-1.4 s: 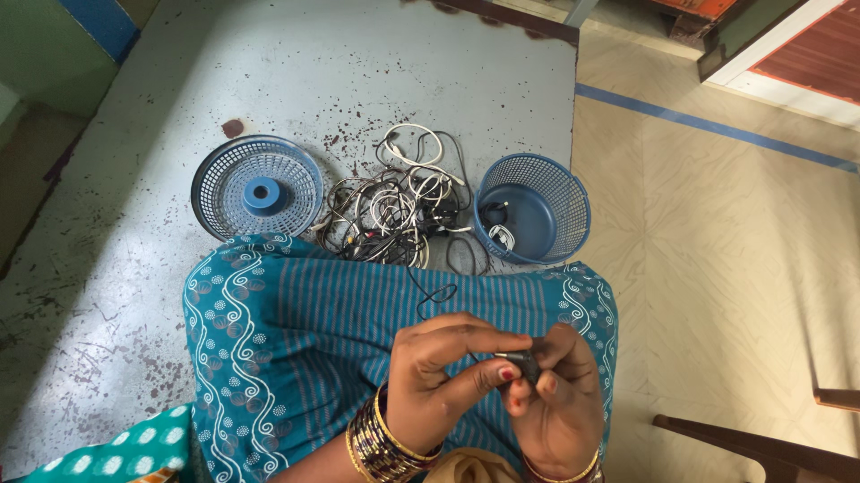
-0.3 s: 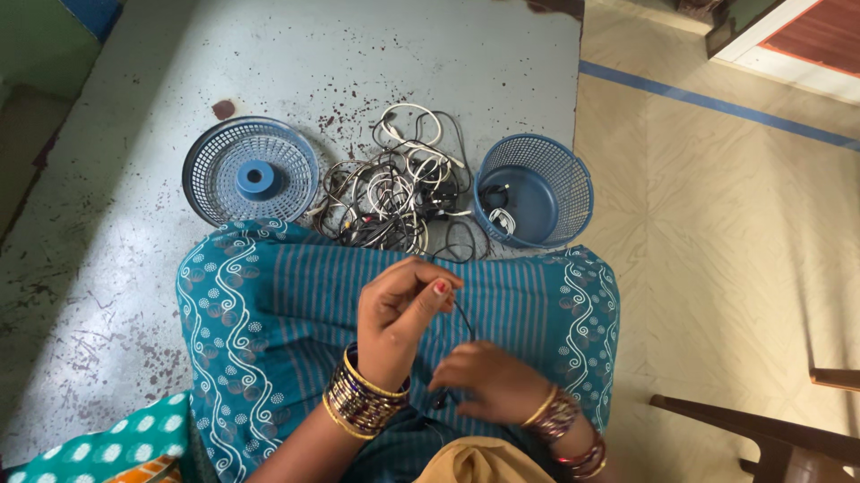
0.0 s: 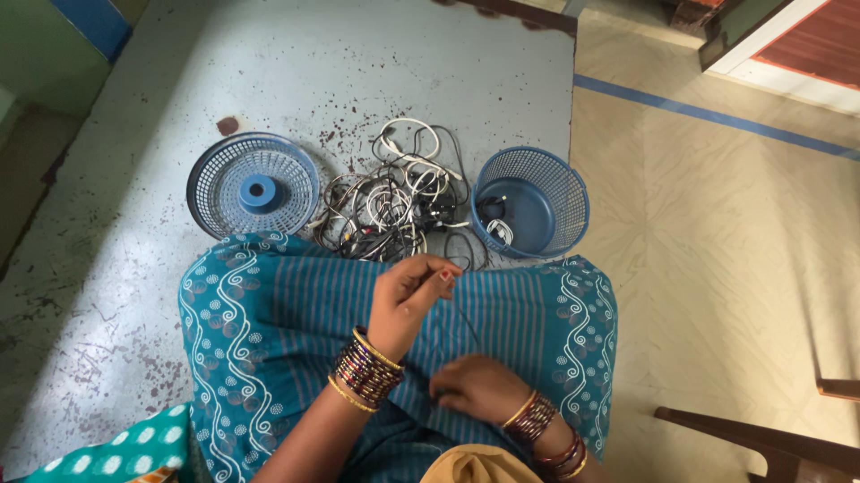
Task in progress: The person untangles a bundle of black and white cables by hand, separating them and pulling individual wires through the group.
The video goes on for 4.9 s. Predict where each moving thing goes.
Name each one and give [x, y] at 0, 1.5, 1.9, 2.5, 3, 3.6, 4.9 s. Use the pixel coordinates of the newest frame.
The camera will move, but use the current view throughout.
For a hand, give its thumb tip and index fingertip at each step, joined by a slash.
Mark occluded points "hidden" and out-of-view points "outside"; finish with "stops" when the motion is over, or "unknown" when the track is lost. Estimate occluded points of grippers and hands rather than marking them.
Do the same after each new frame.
thin black cable with barrel plug: [460, 311] [409, 305] [396, 303] [388, 304] [392, 306] [402, 306] [399, 300]
left hand: [447, 274]/[457, 273] [504, 358]/[494, 339] [495, 357]/[484, 342] [493, 358]/[491, 342] [478, 363]/[499, 346] [479, 372]/[503, 355] [496, 361]/[499, 354]
right hand: [441, 403]/[438, 393] [510, 321]/[526, 313] [511, 342]/[526, 314] [526, 357]/[534, 333] [526, 344]/[535, 338] [529, 352]/[540, 342] [544, 364]/[546, 345]

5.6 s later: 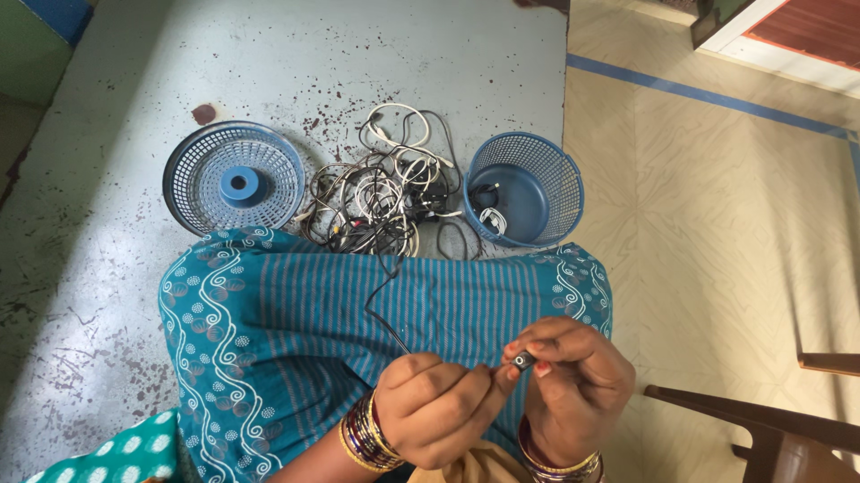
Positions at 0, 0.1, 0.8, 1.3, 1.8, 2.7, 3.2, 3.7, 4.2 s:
thin black cable with barrel plug: [382, 322] [378, 321] [374, 304] [379, 304] [380, 308] [401, 302] [403, 298] [376, 307] [377, 310]
left hand: [489, 368]/[507, 369] [490, 365]/[506, 370] [508, 377]/[489, 360] [517, 379]/[500, 363] [507, 372]/[502, 361] [507, 381]/[494, 357] [503, 372]/[494, 354] [500, 388]/[482, 374] [501, 389]/[484, 376]
right hand: [542, 359]/[538, 351] [536, 361]/[537, 351] [527, 363]/[524, 336] [533, 360]/[532, 346] [530, 361]/[532, 346] [534, 354]/[531, 338] [523, 354]/[533, 334] [503, 371]/[528, 361] [510, 375]/[525, 358]

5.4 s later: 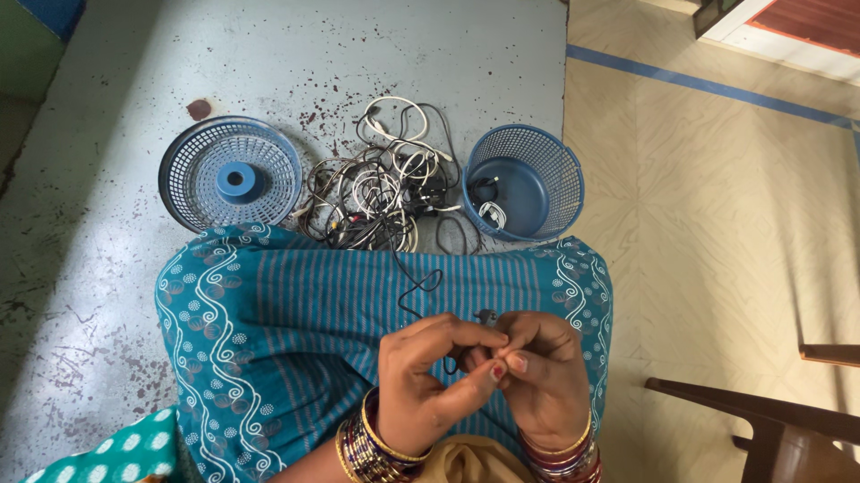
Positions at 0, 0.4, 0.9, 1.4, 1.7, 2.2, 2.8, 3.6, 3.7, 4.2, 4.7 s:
thin black cable with barrel plug: [404, 303] [404, 305] [404, 303] [403, 302] [404, 303] [404, 302] [401, 300] [401, 300] [404, 300] [463, 291] [459, 280]
left hand: [499, 367]/[497, 340] [502, 358]/[498, 334] [489, 359]/[491, 336] [485, 366]/[491, 344] [496, 367]/[493, 343] [498, 368]/[496, 347] [505, 370]/[492, 358] [510, 357]/[494, 352] [514, 358]/[496, 353] [485, 344]/[492, 337] [466, 309]/[441, 284]
right hand: [516, 355]/[512, 356] [512, 349]/[512, 354] [503, 350]/[505, 351] [508, 352]/[506, 358] [510, 353]/[510, 359] [512, 359]/[514, 362] [513, 350]/[514, 345] [515, 341]/[516, 336] [518, 343]/[518, 338] [534, 331]/[525, 321] [488, 282]/[465, 280]

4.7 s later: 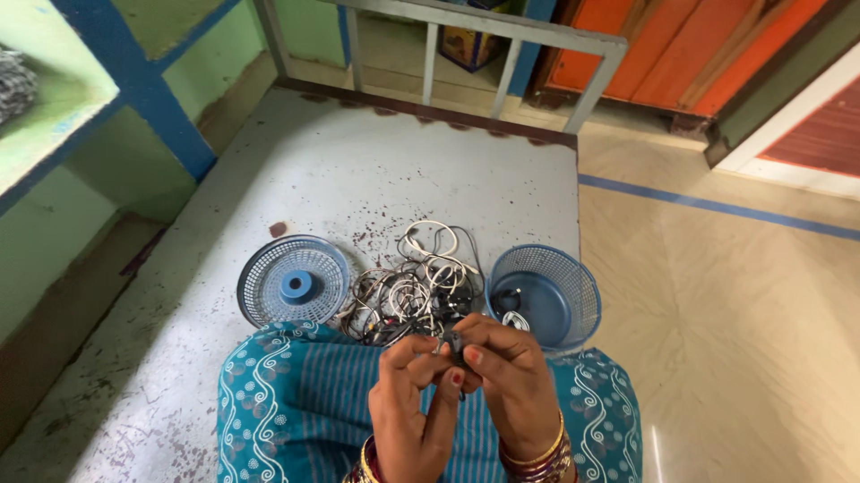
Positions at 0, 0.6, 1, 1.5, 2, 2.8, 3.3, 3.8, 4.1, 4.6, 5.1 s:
thin black cable with barrel plug: [450, 347] [477, 345] [470, 349] [456, 358] [481, 365] [457, 363] [453, 334] [448, 331] [455, 323] [443, 338] [449, 340]
left hand: [454, 370]/[433, 348] [482, 365]/[469, 349] [465, 368]/[463, 347] [464, 361]/[461, 314] [484, 369]/[482, 350] [468, 377]/[455, 359] [425, 330]/[429, 334] [443, 339]/[438, 338] [429, 323]/[429, 333] [438, 340]/[437, 341] [436, 343]/[438, 339]
right hand: [474, 351]/[457, 350] [486, 365]/[484, 365] [473, 364]/[473, 362] [495, 357]/[483, 364] [492, 360]/[487, 372] [467, 368]/[472, 372] [481, 338]/[483, 344] [460, 334]/[455, 334] [480, 322]/[479, 332] [450, 338]/[447, 330] [455, 338]/[455, 342]

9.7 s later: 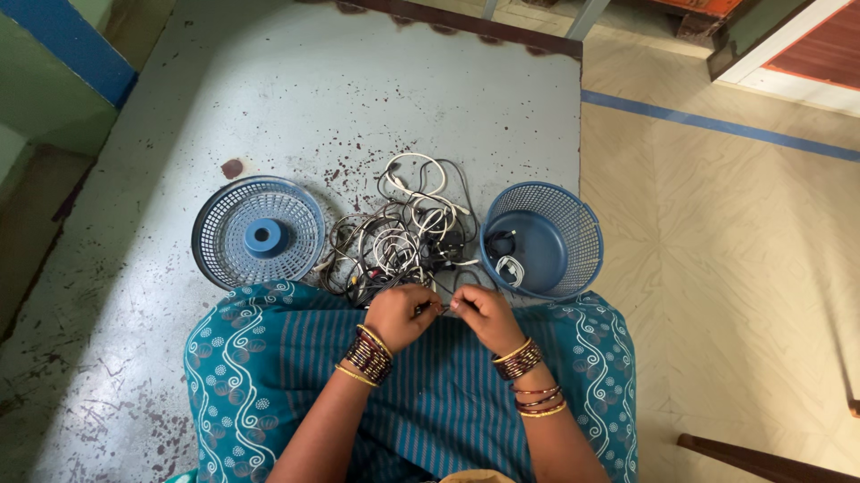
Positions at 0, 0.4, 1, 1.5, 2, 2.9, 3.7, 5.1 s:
thin black cable with barrel plug: [446, 306] [447, 300] [446, 300] [449, 301] [448, 297] [454, 288] [463, 286] [435, 297]
left hand: [437, 309]/[436, 305] [434, 303]/[430, 299] [436, 302]/[436, 297] [439, 303]/[438, 299] [434, 299]/[433, 297] [419, 293]/[422, 293] [411, 293]/[408, 276] [428, 290]/[434, 287]
right hand: [452, 304]/[456, 308] [451, 304]/[453, 296] [455, 302]/[456, 304] [461, 300]/[456, 306] [457, 298]/[459, 295] [495, 291]/[488, 292] [520, 287]/[515, 292] [438, 305]/[433, 307]

